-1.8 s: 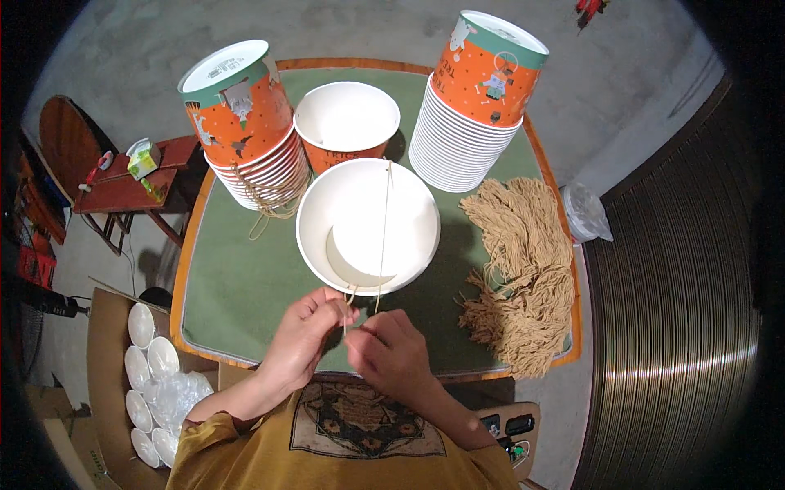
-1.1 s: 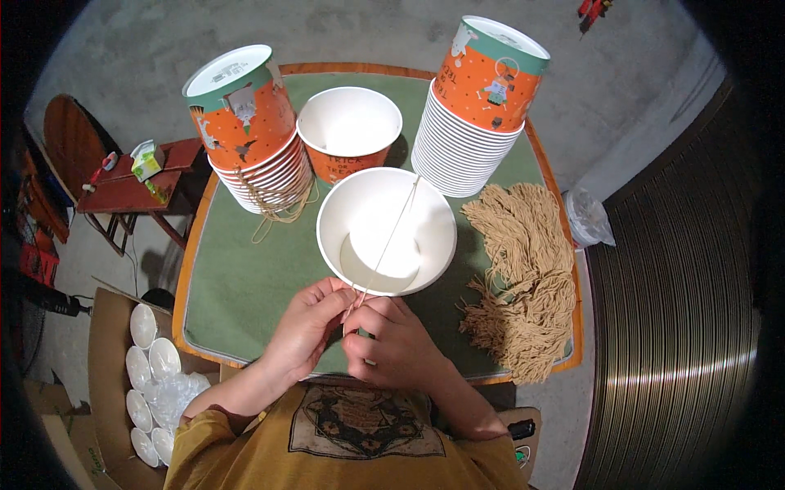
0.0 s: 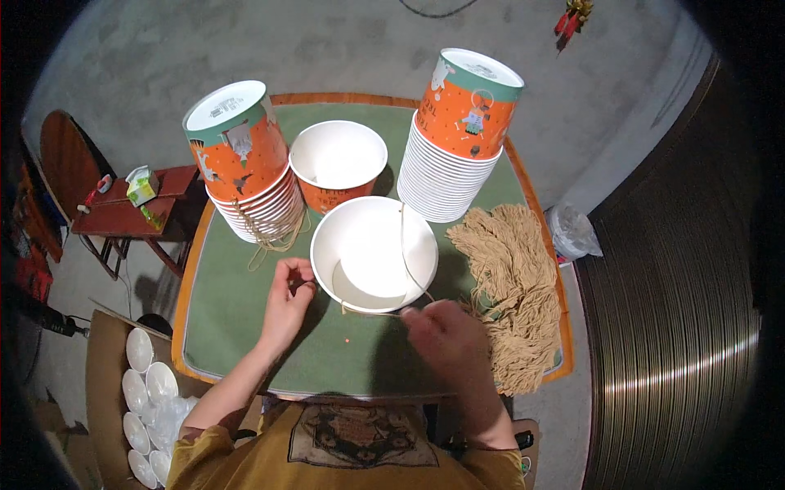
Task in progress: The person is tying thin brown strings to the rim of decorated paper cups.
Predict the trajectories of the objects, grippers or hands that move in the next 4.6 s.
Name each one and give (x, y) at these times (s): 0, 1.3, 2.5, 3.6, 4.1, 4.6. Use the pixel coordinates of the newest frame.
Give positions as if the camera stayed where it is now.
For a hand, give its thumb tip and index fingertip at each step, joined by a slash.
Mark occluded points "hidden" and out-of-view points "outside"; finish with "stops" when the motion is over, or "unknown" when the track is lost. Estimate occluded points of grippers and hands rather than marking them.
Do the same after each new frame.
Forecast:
orange and green paper cup: (374, 254) (242, 49) (235, 125) (238, 136) stops
orange and green paper cup: (339, 163) (339, 163) (339, 163) (369, 206) (356, 234) (358, 239)
thin brown string: (408, 269) (287, 125) (265, 224) hidden hidden hidden
left hand: (312, 287)/(311, 271) (164, 75)/(169, 39) (175, 119)/(190, 105) (304, 241)/(326, 213) (346, 284)/(354, 272) (357, 308)/(366, 289)
right hand: (415, 325)/(415, 314) (342, 34)/(326, 49) (285, 102)/(286, 106) (424, 238)/(411, 232) (484, 264)/(481, 260) (489, 274)/(488, 268)

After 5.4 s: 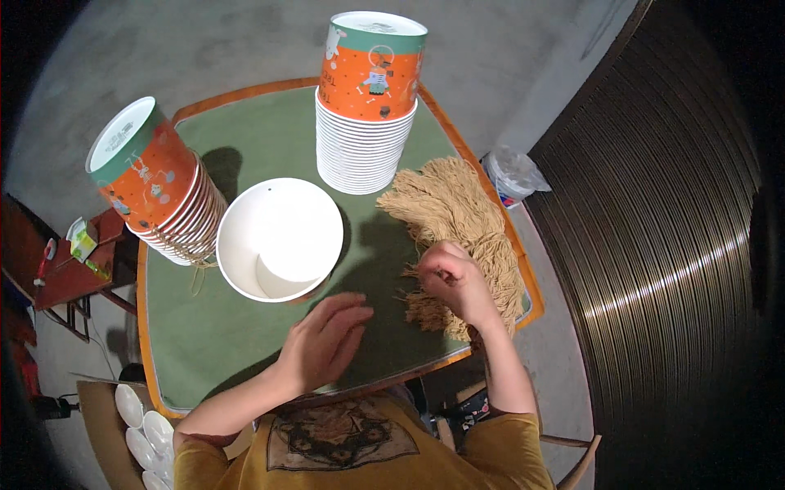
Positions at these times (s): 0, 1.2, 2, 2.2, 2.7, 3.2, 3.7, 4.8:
orange and green paper cup: (280, 240) (280, 240) (282, 240) (276, 247) (281, 246) (282, 245) (271, 255) (271, 255)
left hand: (358, 334)/(367, 317) (306, 371)/(312, 355) (275, 311)/(273, 288) (285, 313)/(284, 297) (295, 311)/(298, 291) (301, 289)/(309, 271) (302, 276)/(296, 272) (312, 291)/(314, 287)
right hand: (425, 281)/(428, 273) (446, 265)/(448, 264) (316, 325)/(323, 323) (323, 315)/(331, 314) (326, 310)/(330, 307) (319, 306)/(328, 301) (328, 295)/(339, 289) (327, 294)/(331, 291)

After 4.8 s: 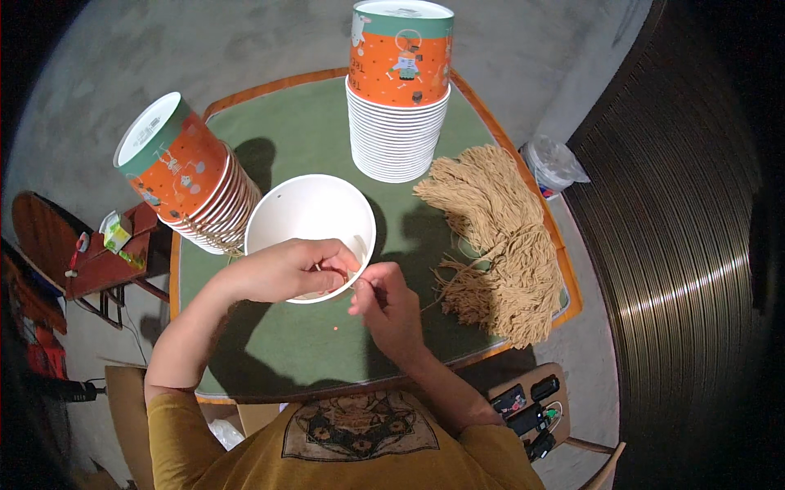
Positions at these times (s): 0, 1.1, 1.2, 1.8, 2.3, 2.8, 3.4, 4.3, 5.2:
thin brown string: (428, 307) (349, 260) (345, 255) (368, 279) (380, 272) (378, 256) (379, 264) (369, 276) (370, 277)
left hand: (344, 281)/(346, 276) (337, 288)/(331, 270) (340, 276)/(336, 257) (353, 264)/(357, 265) (367, 277)/(372, 280) (367, 269)/(372, 275) (365, 266)/(374, 267) (357, 282)/(360, 266) (359, 281)/(360, 266)
right hand: (359, 284)/(364, 281) (351, 267)/(352, 273) (348, 268)/(345, 271) (375, 246)/(365, 240) (361, 202)/(353, 210) (377, 283)/(387, 271) (362, 293)/(368, 284) (369, 282)/(380, 275) (375, 277)/(381, 276)

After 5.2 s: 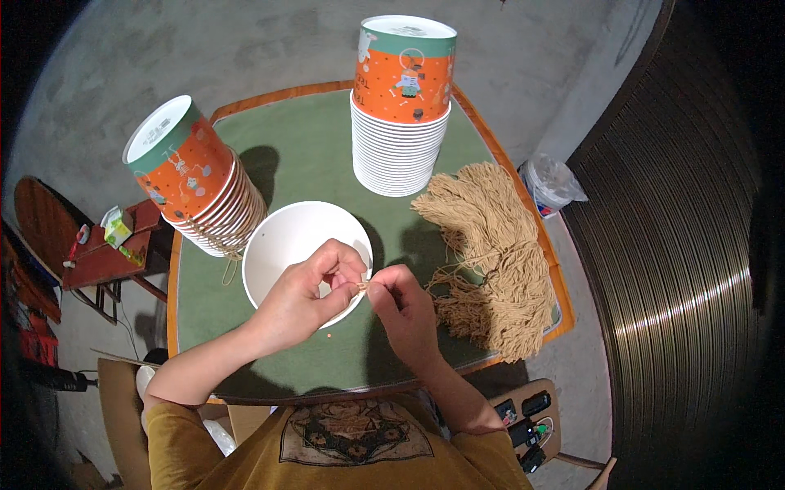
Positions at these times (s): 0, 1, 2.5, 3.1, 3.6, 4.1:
thin brown string: (364, 285) (366, 287) (362, 298) (366, 302) (362, 306) (359, 312)
left hand: (354, 289)/(356, 274) (356, 290)/(362, 263) (345, 289)/(344, 283) (354, 299)/(355, 293) (354, 292)/(349, 287) (329, 323)/(328, 304)
right hand: (369, 287)/(376, 285) (371, 291)/(376, 280) (371, 301)/(377, 299) (365, 313)/(377, 297) (361, 318)/(370, 316) (352, 330)/(362, 330)

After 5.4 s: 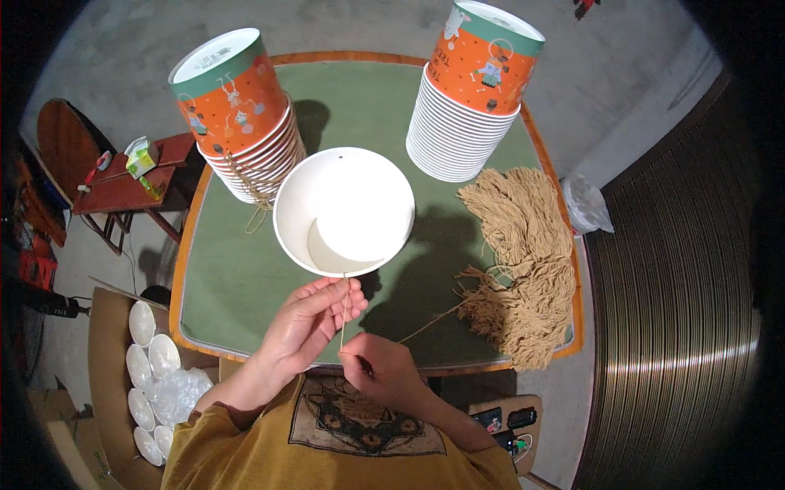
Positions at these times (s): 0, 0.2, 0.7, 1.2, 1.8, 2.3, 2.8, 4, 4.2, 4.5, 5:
orange and green paper cup: (343, 212) (343, 211) (345, 207) (345, 205) (336, 198) (340, 235) (343, 236) (343, 236) (343, 236) (343, 236) (337, 226)
thin brown string: (399, 342) (399, 341) (401, 340) (400, 339) (385, 321) (402, 237) (396, 251) (398, 257) (397, 257) (394, 255) (385, 220)
left hand: (340, 284)/(353, 285) (338, 287)/(354, 287) (336, 273)/(348, 275) (330, 265)/(345, 270) (377, 268)/(367, 231) (300, 219)/(287, 219) (413, 356)/(408, 346) (378, 337)/(372, 348) (369, 343)/(363, 351) (345, 311)/(339, 295) (333, 283)/(331, 274)
right hand: (346, 359)/(349, 356) (345, 358)/(350, 355) (341, 363)/(347, 359) (332, 361)/(337, 351) (463, 401)/(458, 391) (509, 232)/(497, 239) (480, 240)/(465, 262) (394, 342)/(393, 322) (390, 339)/(395, 330) (384, 324)/(394, 319) (375, 285)/(391, 286)

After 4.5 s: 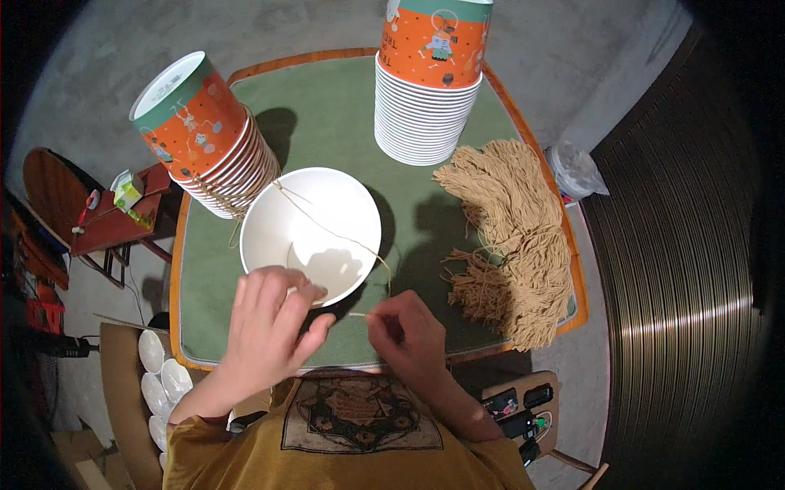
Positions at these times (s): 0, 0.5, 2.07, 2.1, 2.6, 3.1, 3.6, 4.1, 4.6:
thin brown string: (368, 250) (351, 215) (298, 214) (299, 215) (299, 215) (299, 217) (301, 218) (308, 216) (311, 218)
left hand: (322, 315)/(313, 300) (307, 288)/(303, 279) (361, 254)/(365, 256) (361, 256)/(367, 256) (356, 268)/(365, 264) (376, 267)/(370, 272) (375, 271)/(371, 273) (377, 268)/(373, 273) (363, 272)/(376, 259)
right hand: (368, 322)/(377, 316) (352, 284)/(365, 283) (389, 281)/(391, 262) (390, 281)/(389, 262) (394, 273)/(388, 261) (390, 255)/(387, 239) (389, 248)/(389, 234) (383, 284)/(391, 273) (371, 296)/(370, 288)

